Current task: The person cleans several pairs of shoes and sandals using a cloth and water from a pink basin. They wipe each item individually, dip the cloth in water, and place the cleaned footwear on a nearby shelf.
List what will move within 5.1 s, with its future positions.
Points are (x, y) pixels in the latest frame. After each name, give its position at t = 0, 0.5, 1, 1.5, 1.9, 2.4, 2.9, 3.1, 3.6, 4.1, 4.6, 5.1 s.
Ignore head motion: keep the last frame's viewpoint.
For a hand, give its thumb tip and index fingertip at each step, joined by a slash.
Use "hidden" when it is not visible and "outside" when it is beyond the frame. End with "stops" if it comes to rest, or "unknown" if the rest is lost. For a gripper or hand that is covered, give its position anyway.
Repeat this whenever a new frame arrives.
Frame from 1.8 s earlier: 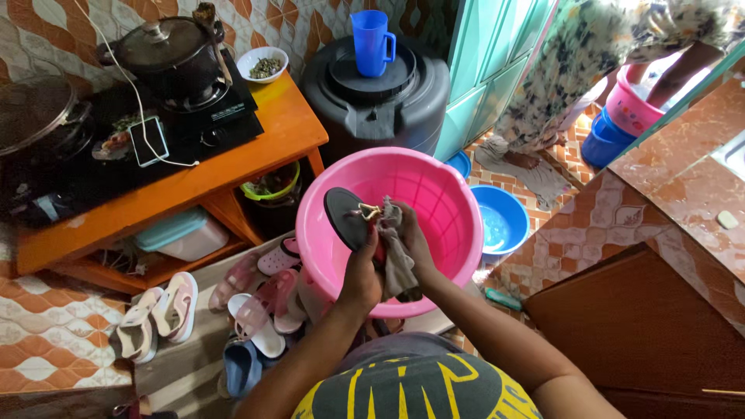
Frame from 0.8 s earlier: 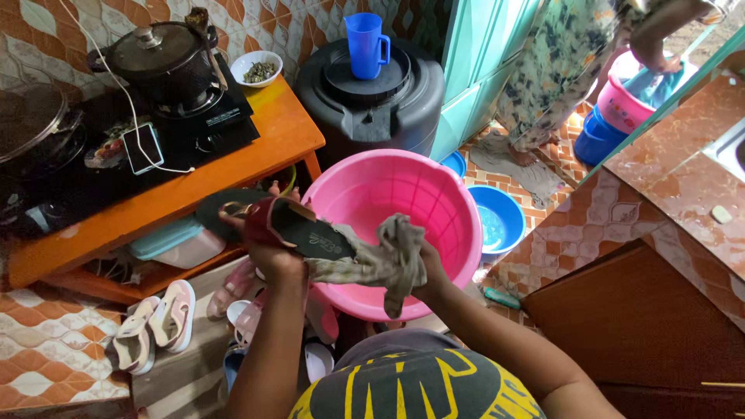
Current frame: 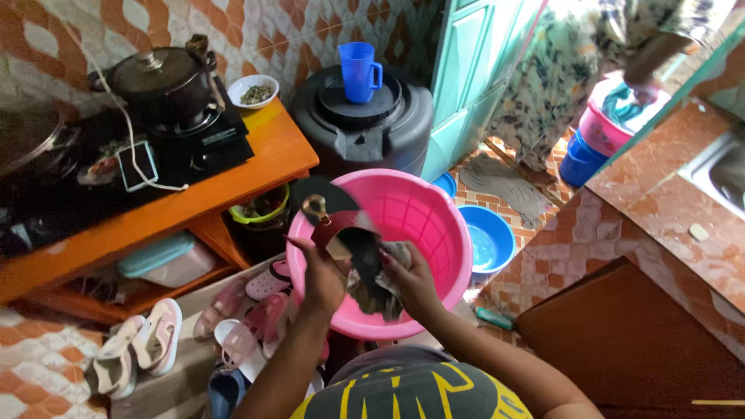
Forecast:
grey cleaning cloth: (390, 274) (368, 250) (423, 228) (400, 214) (405, 235) (409, 256) (414, 217) (371, 213) (383, 214) (319, 229) (310, 366) outside
black sandal with red strap: (343, 236) (336, 255) (374, 278) (374, 280) (396, 231) (375, 206) (326, 230) (329, 219) (332, 257) (340, 291) (234, 418) outside
left hand: (303, 241)/(341, 233) (347, 258)/(354, 262) (395, 277)/(398, 273) (390, 246)/(400, 253) (391, 241)/(383, 224) (378, 225)/(373, 216) (370, 240)/(362, 225) (365, 242)/(354, 226) (358, 271)/(349, 247) (370, 307)/(365, 280) (245, 414)/(234, 404) outside
right hand: (386, 265)/(383, 255) (375, 269)/(373, 237) (437, 187)/(425, 177) (388, 248)/(387, 226) (407, 245)/(408, 222) (409, 236)/(401, 232) (428, 201)/(420, 210) (412, 225)/(395, 196) (387, 215)/(391, 207) (348, 237)/(337, 220) (278, 348)/(275, 359) outside

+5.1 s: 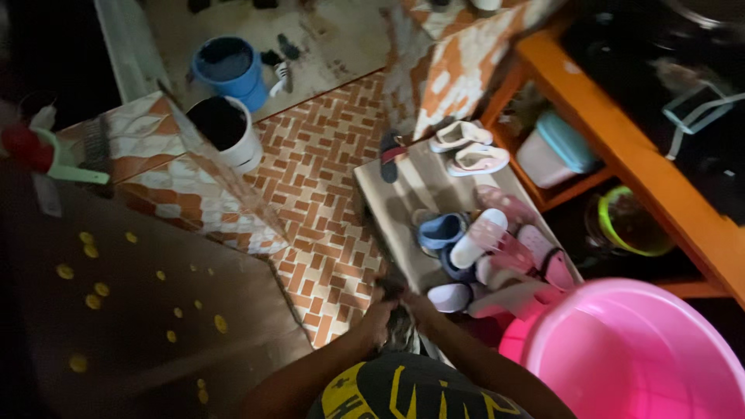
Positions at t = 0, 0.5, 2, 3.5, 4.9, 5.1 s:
grey cleaning cloth: (400, 328) (379, 115) (428, 223) outside outside outside
black sandal with red strap: (392, 293) (300, 30) hidden hidden hidden hidden
black sandal with red strap: (390, 155) (390, 155) (391, 183) (617, 357) outside outside
left hand: (398, 288)/(404, 291) (279, 69)/(259, 63) (400, 193)/(393, 184) (604, 357)/(624, 349) outside outside
right hand: (397, 282)/(386, 283) (390, 92)/(392, 96) (434, 213)/(431, 213) outside outside outside

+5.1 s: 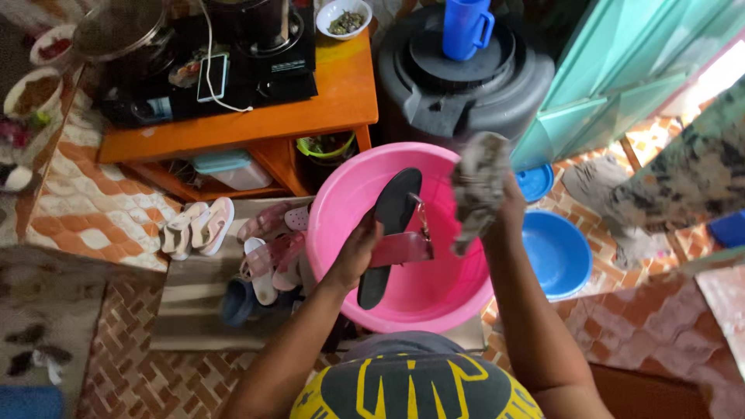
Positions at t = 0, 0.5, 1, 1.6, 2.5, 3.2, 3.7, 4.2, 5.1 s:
grey cleaning cloth: (478, 186) (441, 195) (435, 235) (429, 237) (397, 252) (393, 203) (397, 249) (428, 171) (467, 185)
black sandal with red strap: (391, 237) (421, 221) (413, 236) (402, 247) (376, 203) (365, 180) (369, 191) (415, 228) (424, 200)
left hand: (382, 226)/(385, 207) (416, 228)/(416, 196) (410, 222)/(418, 202) (387, 222)/(398, 219) (348, 199)/(380, 187) (364, 193)/(399, 182) (363, 199)/(384, 189) (421, 242)/(416, 201) (415, 218)/(401, 209)
right hand: (492, 168)/(479, 157) (436, 213)/(440, 194) (445, 215)/(421, 212) (436, 209)/(419, 216) (392, 273)/(393, 260) (386, 205)/(390, 184) (411, 258)/(405, 225) (457, 121)/(443, 123) (481, 142)/(461, 140)

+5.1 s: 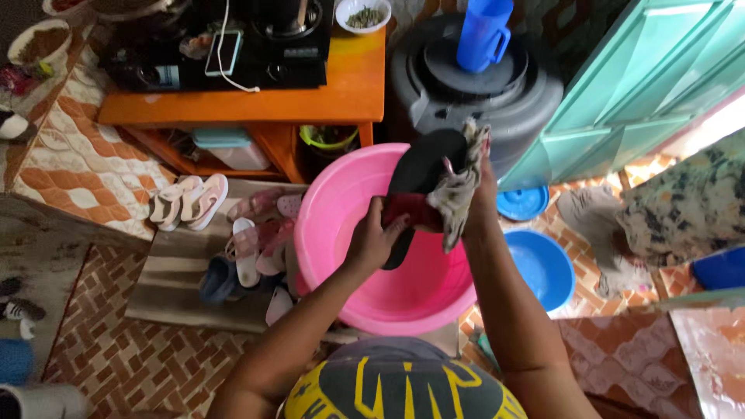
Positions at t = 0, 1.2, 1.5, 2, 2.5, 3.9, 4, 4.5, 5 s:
grey cleaning cloth: (460, 189) (413, 225) (401, 229) (396, 243) (334, 225) (78, 302) (87, 294) (91, 313) (215, 217)
black sandal with red strap: (416, 198) (404, 191) (386, 178) (355, 195) (303, 205) (170, 334) (165, 330) (184, 333) (214, 301)
left hand: (404, 215)/(392, 204) (397, 228)/(410, 247) (385, 203)/(397, 209) (328, 191)/(370, 182) (284, 234)/(334, 224) (196, 340)/(167, 304) (196, 340)/(169, 305) (210, 331)/(213, 320) (233, 339)/(200, 302)
right hand: (478, 148)/(460, 144) (423, 206)/(428, 190) (389, 254)/(415, 218) (392, 261)/(397, 235) (331, 281)/(323, 249) (99, 346)/(49, 311) (114, 337)/(65, 303) (115, 371)/(56, 342) (199, 176)/(182, 172)

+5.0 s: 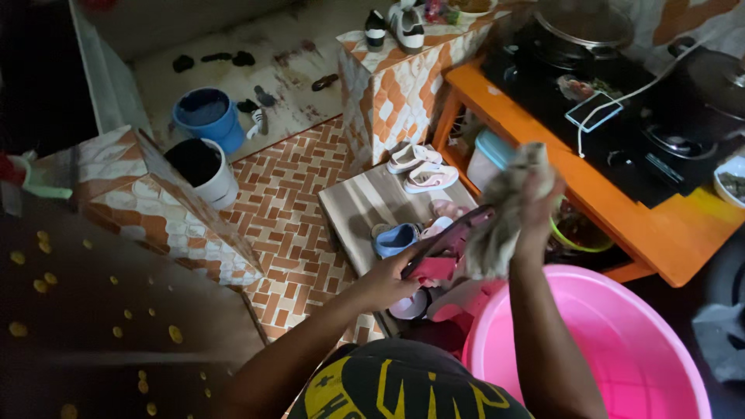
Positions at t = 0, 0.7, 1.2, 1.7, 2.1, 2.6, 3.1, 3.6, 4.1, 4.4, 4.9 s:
grey cleaning cloth: (508, 209) (342, 222) (326, 242) (306, 109) (363, 196) (444, 284) (549, 409) (566, 401) (498, 360) (498, 355) (489, 366)
black sandal with red strap: (442, 250) (314, 172) (311, 220) (256, 44) (294, 97) stops
left hand: (420, 283)/(435, 240) (314, 176)/(314, 171) (317, 214)/(325, 220) (283, 95)/(290, 109) (364, 177)/(369, 188) (442, 280)/(442, 261) (493, 319)/(498, 318) (507, 364)/(534, 358) (496, 371)/(488, 364) (484, 373)/(475, 377) (475, 371)/(472, 374)
right hand: (545, 181)/(533, 166) (340, 209)/(340, 204) (322, 222)/(320, 230) (308, 102)/(310, 99) (362, 203)/(367, 187) (457, 307)/(469, 302) outside outside (479, 390)/(483, 389) (498, 396)/(501, 397) (497, 386)/(507, 385)

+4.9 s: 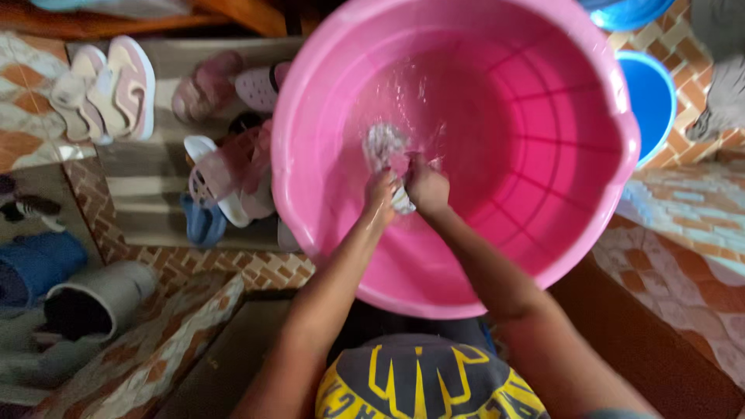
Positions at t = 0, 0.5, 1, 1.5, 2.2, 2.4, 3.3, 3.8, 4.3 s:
grey cleaning cloth: (389, 157) (400, 184) (412, 179) (412, 197) (473, 279) (497, 257) (462, 198) (613, 384) (482, 235)
left hand: (389, 171)/(392, 171) (394, 173)/(405, 177) (379, 166)/(367, 172) (406, 184)/(422, 205) (477, 283)/(511, 265) (504, 286)/(514, 280) (486, 219)/(482, 205) (599, 353)/(613, 362) (503, 247)/(489, 246)
right hand: (407, 172)/(414, 158) (384, 209)/(392, 190) (431, 151)/(437, 143) (412, 234)/(416, 217) (506, 267)/(446, 222) (485, 240)/(470, 224) (492, 182)/(485, 157) outside/(614, 394) (472, 235)/(456, 219)

